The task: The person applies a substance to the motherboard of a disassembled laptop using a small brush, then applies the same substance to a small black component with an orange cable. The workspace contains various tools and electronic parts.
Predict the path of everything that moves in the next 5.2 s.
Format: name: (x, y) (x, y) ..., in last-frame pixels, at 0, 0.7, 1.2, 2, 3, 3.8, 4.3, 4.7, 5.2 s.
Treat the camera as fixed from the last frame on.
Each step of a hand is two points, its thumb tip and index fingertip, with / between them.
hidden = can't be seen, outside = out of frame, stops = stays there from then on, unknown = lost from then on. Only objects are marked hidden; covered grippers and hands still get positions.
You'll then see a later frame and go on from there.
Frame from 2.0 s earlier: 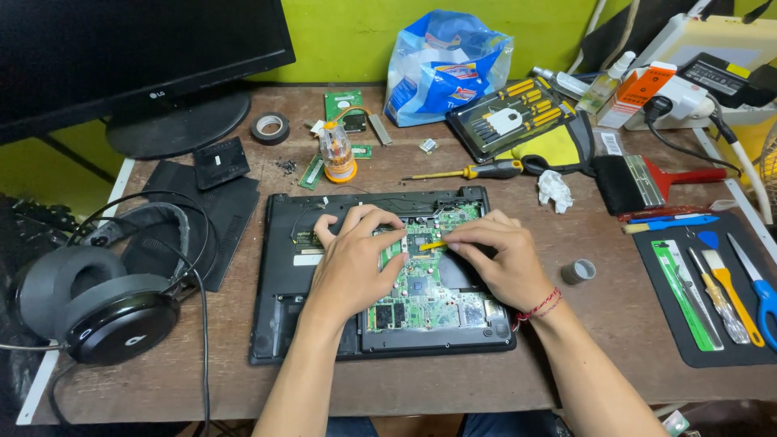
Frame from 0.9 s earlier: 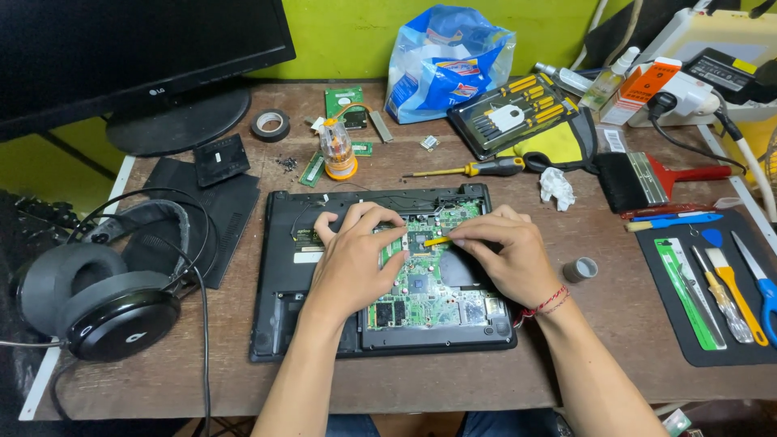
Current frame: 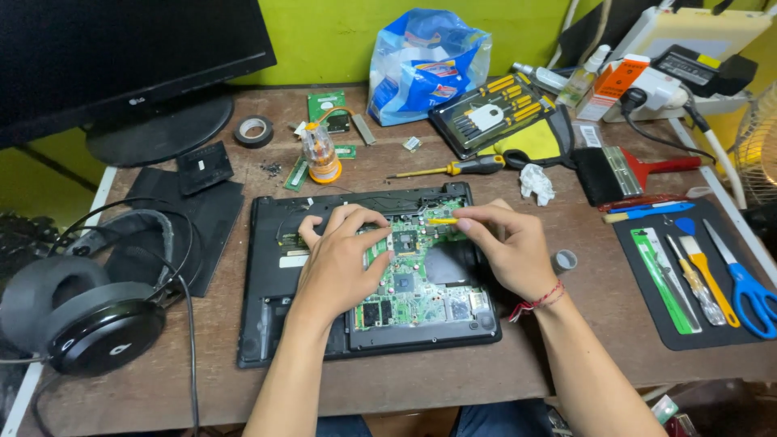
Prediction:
small yellow applicator stick: (446, 221) (612, 253) (609, 254) (602, 258) (604, 252) (566, 242) (428, 230) (430, 241) (422, 244)
left hand: (388, 254)/(389, 236) (435, 255)/(437, 233) (552, 279)/(552, 241) (554, 275)/(557, 255) (555, 276)/(557, 254) (470, 248)/(456, 204) (387, 254)/(383, 233) (390, 259)/(391, 245) (386, 258)/(389, 240)
right hand: (458, 223)/(454, 213) (609, 255)/(612, 242) (618, 251)/(609, 242) (607, 250)/(598, 250) (616, 243)/(603, 249) (582, 247)/(574, 234) (441, 230)/(434, 223) (440, 242)/(434, 238) (437, 243)/(430, 239)

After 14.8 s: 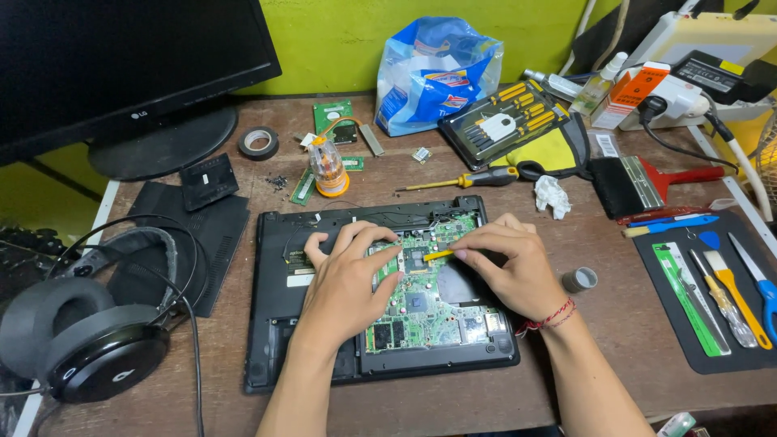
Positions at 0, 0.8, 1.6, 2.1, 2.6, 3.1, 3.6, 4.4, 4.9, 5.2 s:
small yellow applicator stick: (441, 254) (441, 254) (436, 257) (443, 254) (445, 246) (455, 234) (484, 235) (498, 308) (503, 282) (521, 304)
left hand: (396, 274)/(399, 255) (395, 275)/(398, 255) (395, 274)/(399, 254) (396, 274)/(399, 255) (396, 274)/(399, 255) (390, 262)/(395, 263) (409, 272)/(413, 268) (502, 325)/(509, 330) (504, 282)/(510, 291) (522, 305)/(523, 313)
right hand: (458, 252)/(451, 248) (458, 251)/(451, 247) (451, 253)/(444, 249) (459, 250)/(452, 246) (462, 241)/(456, 238) (472, 226)/(465, 236) (501, 235)/(486, 239) (508, 340)/(505, 334) (582, 224)/(551, 199) (573, 203)/(536, 185)

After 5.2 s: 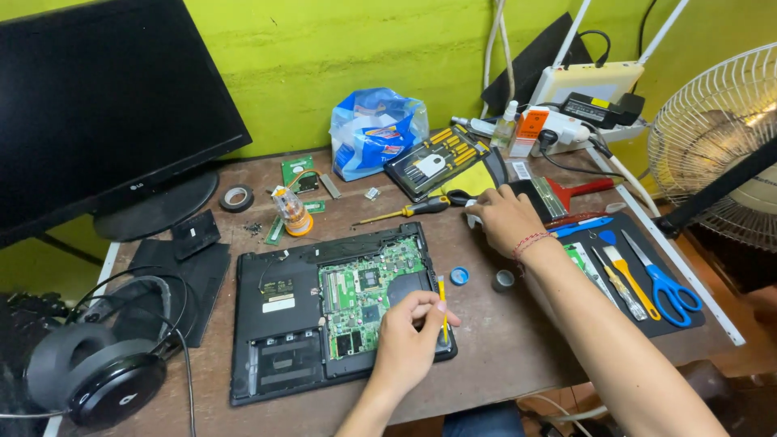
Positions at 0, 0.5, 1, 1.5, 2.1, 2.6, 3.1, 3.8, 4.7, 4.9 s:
small yellow applicator stick: (442, 303) (440, 303) (431, 286) (431, 277) (351, 209) (321, 182) (312, 180) (331, 137) (479, 208) (425, 253)
heatsink with curved copper pipe and black plate: (310, 171) (310, 171) (310, 171) (310, 171) (310, 171) (307, 170) (305, 170) (310, 115) (400, 241) (405, 277)
crumpled white tissue: (474, 215) (479, 211) (483, 234) stops
left hand: (441, 303)/(445, 310) (438, 302)/(445, 310) (432, 289)/(437, 295) (434, 286)/(438, 287) (257, 232)/(257, 224) (273, 197)/(268, 185) (283, 199)/(266, 182) (265, 162)/(234, 131) (349, 268)/(353, 259) (351, 281)/(357, 275)
right hand: (493, 221)/(464, 209) (487, 220)/(479, 217) (441, 274)/(438, 271) (434, 302)/(427, 286) (358, 220)/(359, 223) (331, 191)/(333, 192) (320, 189)/(321, 191) (333, 150)/(331, 153) (473, 225)/(458, 225) (428, 271)/(424, 277)

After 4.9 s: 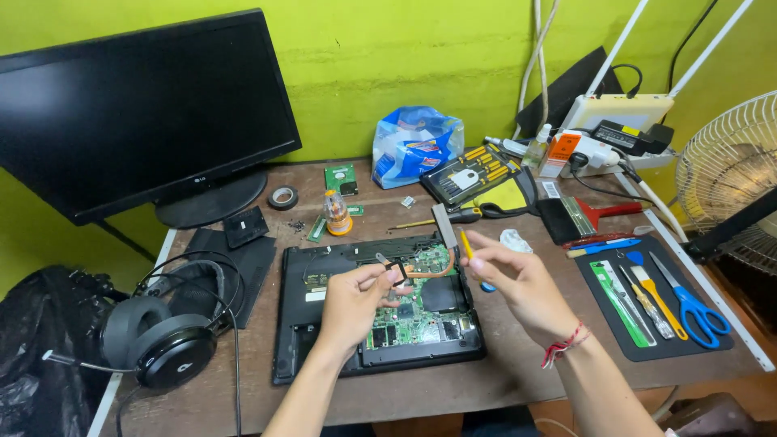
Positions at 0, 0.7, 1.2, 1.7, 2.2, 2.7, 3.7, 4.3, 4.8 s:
small yellow applicator stick: (467, 248) (444, 258) (430, 281) (411, 281) (413, 285) (416, 287) (433, 284) (551, 282) (555, 284)
heatsink with curved copper pipe and black plate: (442, 273) (437, 285) (446, 274) (450, 275) (449, 278) (449, 279) (453, 274) (484, 277) (499, 278)
left hand: (396, 271)/(399, 267) (388, 279)/(395, 270) (394, 293)/(388, 272) (399, 295)/(392, 272) (397, 295)/(390, 272) (396, 294)/(390, 273) (403, 290)/(399, 269) (442, 291)/(431, 274) (455, 291)/(446, 275)
right hand: (470, 263)/(465, 270) (447, 272)/(436, 273) (440, 295)/(437, 280) (428, 290)/(421, 280) (429, 294)/(426, 289) (430, 298)/(428, 289) (443, 296)/(436, 284) (552, 283)/(549, 282) (559, 284)/(553, 284)

